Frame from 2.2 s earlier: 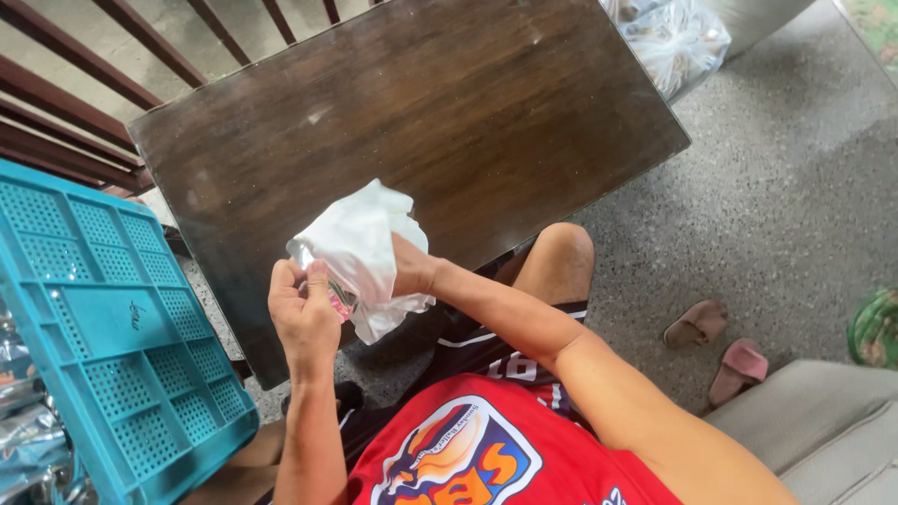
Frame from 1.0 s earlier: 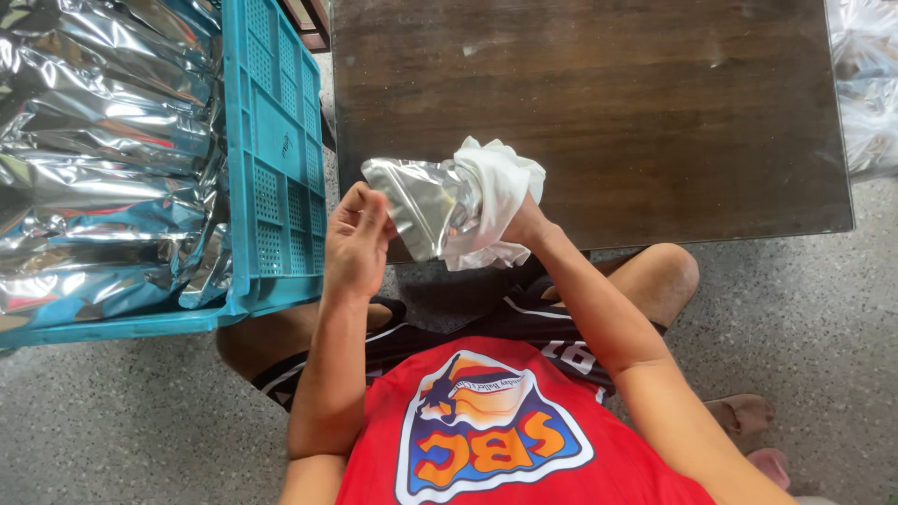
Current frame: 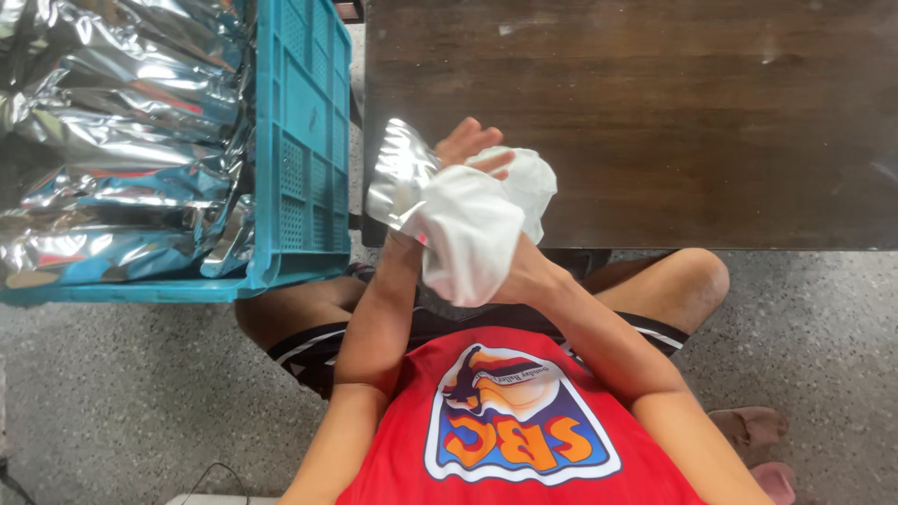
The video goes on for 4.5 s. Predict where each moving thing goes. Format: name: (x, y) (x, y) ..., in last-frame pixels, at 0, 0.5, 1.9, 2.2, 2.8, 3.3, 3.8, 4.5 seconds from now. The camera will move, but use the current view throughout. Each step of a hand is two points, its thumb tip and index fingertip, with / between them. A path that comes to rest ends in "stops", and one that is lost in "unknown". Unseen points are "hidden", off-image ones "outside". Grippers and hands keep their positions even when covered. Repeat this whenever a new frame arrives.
white cloth: (474, 227) (507, 227) (505, 174) (527, 211) (519, 211) (518, 208) (505, 214) (501, 222)
foil pouch of nuts: (404, 180) (432, 151) (467, 192) (478, 183) (475, 191) (467, 195) stops
left hand: (424, 162)/(471, 124) (412, 140)/(429, 124) (489, 201)/(462, 159) (491, 210)/(460, 164) (471, 168)/(471, 173) (460, 171)/(462, 163) (464, 175)/(466, 175) (466, 198)/(466, 186)
right hand: (438, 266)/(425, 225) (486, 215)/(491, 183) (497, 173)/(505, 150) (525, 193)/(529, 169) (508, 206)/(513, 185) (500, 216)/(504, 189) (484, 226)/(496, 201) (502, 224)/(503, 209)

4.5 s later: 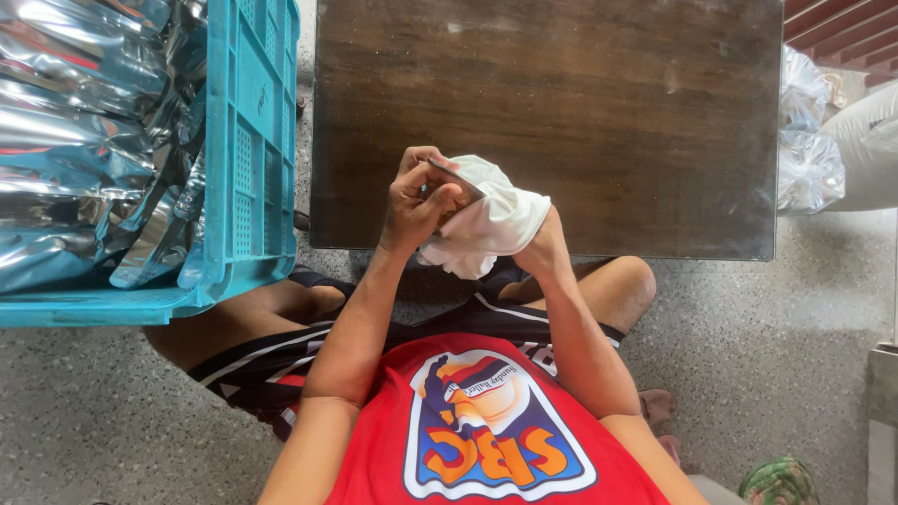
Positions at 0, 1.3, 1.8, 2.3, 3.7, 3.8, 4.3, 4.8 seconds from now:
white cloth: (488, 220) (481, 204) (492, 204) (490, 217) (468, 203) (468, 204) (483, 206) (493, 195)
foil pouch of nuts: (449, 189) (464, 180) (469, 194) (474, 177) (443, 172) (441, 170) (477, 177) (492, 173)
left hand: (460, 194)/(456, 179) (446, 181)/(451, 161) (456, 172)/(454, 159) (455, 150)/(450, 145) (450, 159)/(447, 155) (449, 156)/(443, 157) (464, 164)/(461, 162) (467, 172)/(465, 136)
right hand: (489, 222)/(490, 206) (477, 190)/(490, 173) (482, 196)/(488, 176) (503, 202)/(501, 191) (473, 179)/(473, 168) (476, 180)/(473, 166) (492, 182)/(485, 164) (486, 189)/(484, 167)

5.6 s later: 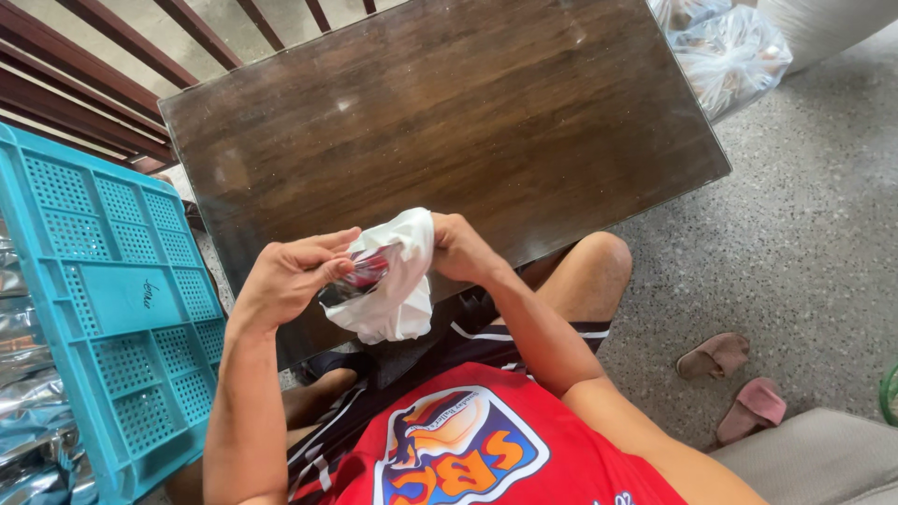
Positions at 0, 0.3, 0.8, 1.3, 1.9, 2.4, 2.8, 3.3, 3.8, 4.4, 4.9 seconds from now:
white cloth: (393, 278) (418, 250) (445, 233) (472, 216) (330, 224) (241, 330) (267, 325) (368, 238) (424, 241) (388, 244) (394, 266)
foil pouch of nuts: (356, 274) (344, 196) (435, 37) (464, 25) (489, 43) stops
foil pouch of nuts: hidden hidden hidden hidden hidden outside outside (309, 194) (384, 222) (338, 222) (329, 262)
left hand: (350, 266)/(354, 259) (326, 165)/(318, 167) outside/(421, 15) outside/(498, 2) (346, 286)/(327, 277) outside outside (332, 255)/(331, 266) (384, 237)/(380, 256) (354, 257)/(356, 264) (305, 297)/(292, 247)
right hand: (406, 254)/(395, 240) (465, 196)/(462, 190) (471, 195)/(460, 185) (475, 192)/(468, 174) (341, 171)/(322, 156) (251, 348)/(226, 295) (285, 356)/(253, 306) (333, 278)/(322, 232) (378, 247)/(377, 202) (368, 277)/(359, 239) (391, 306)/(370, 256)

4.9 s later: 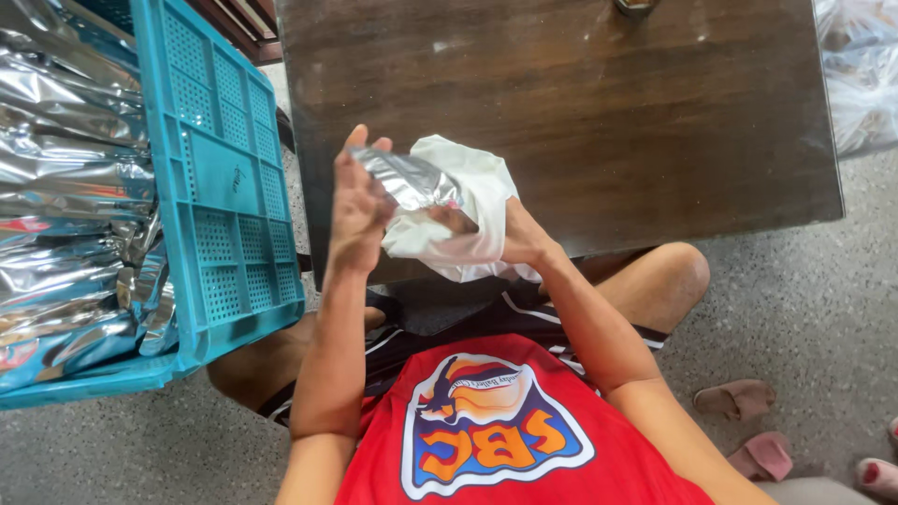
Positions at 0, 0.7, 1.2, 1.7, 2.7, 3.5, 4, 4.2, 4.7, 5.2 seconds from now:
white cloth: (466, 208) (456, 209) (461, 195) (460, 204) (468, 200) (434, 210) stops
foil pouch of nuts: (410, 182) (357, 157) (384, 183) (369, 191) (411, 196) (355, 248) (365, 224) (373, 230) (367, 232) (362, 223)
left hand: (386, 207)/(380, 156) (339, 145)/(333, 145) (342, 172)/(369, 160) (343, 177)/(353, 161) (437, 214)/(417, 172) (387, 211)/(387, 181) (374, 190)/(364, 169) (395, 197)/(388, 196) (404, 205)/(403, 208) (404, 212)/(399, 211)
right hand: (452, 246)/(445, 191) (454, 221)/(450, 201) (435, 233)/(440, 207) (456, 226)/(450, 205) (494, 197)/(483, 188) (436, 220)/(423, 211) (450, 210)/(430, 198) (454, 215)/(436, 204) (436, 203)/(427, 192) (434, 208)/(421, 195)

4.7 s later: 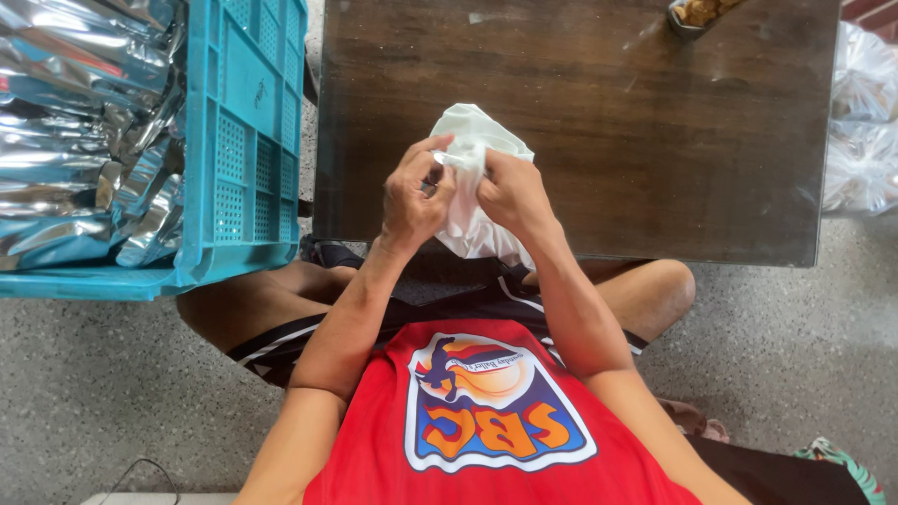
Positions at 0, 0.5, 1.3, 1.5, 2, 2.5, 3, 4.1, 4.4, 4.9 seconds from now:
white cloth: (474, 180) (475, 181) (502, 190) (505, 178) (535, 175) (557, 184) (500, 163) (318, 182) (385, 92) (500, 118)
foil pouch of nuts: (434, 180) (431, 169) (524, 113) (620, 40) outside (752, 2) (716, 37) stops
foil pouch of nuts: hidden hidden hidden hidden hidden hidden hidden hidden outside (479, 88)
left hand: (447, 167)/(444, 170) (446, 174)/(441, 172) (517, 75)/(499, 103) outside/(576, 18) outside outside (480, 210)/(485, 188) unknown
right hand: (475, 173)/(466, 160) (473, 177)/(461, 162) (545, 172)/(539, 159) (581, 174)/(573, 159) (600, 183)/(586, 164) (598, 188)/(583, 165) (544, 118)/(517, 94) (309, 218)/(282, 147) (323, 179)/(329, 108) (459, 149)/(476, 118)

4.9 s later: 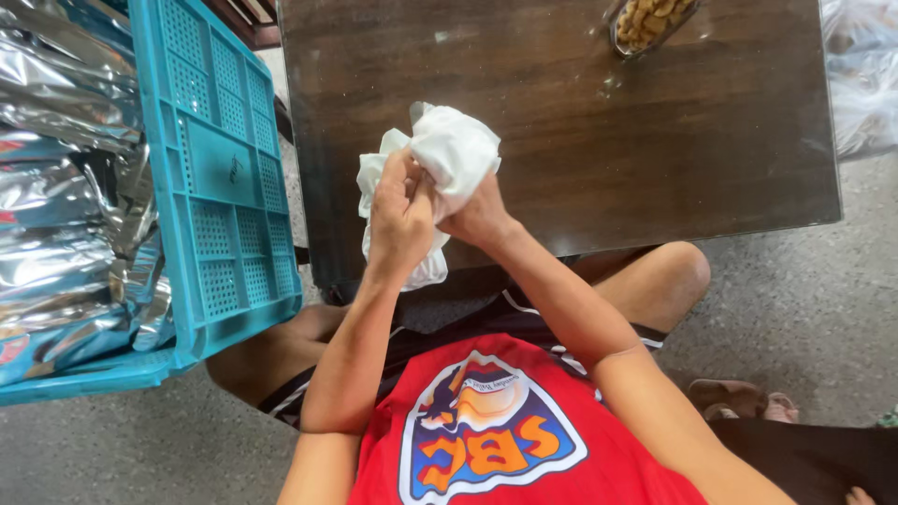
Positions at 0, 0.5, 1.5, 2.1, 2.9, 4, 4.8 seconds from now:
white cloth: (446, 161) (455, 197) (448, 225) (450, 179) (436, 212) (418, 216) (422, 222)
foil pouch of nuts: (420, 140) (412, 188) (363, 178) (412, 263) (423, 222) (393, 214) (392, 218)
left hand: (429, 184)/(427, 168) (407, 205)/(405, 202) (337, 176)/(338, 156) (410, 215)/(422, 224) (417, 206)/(411, 199) (393, 203)/(389, 206) (392, 213)/(376, 207)
right hand: (416, 197)/(424, 167) (418, 208)/(419, 173) (438, 245)/(438, 192) (469, 237)/(453, 186) (453, 223)/(451, 212) (427, 217)/(426, 212) (423, 215)/(417, 210)

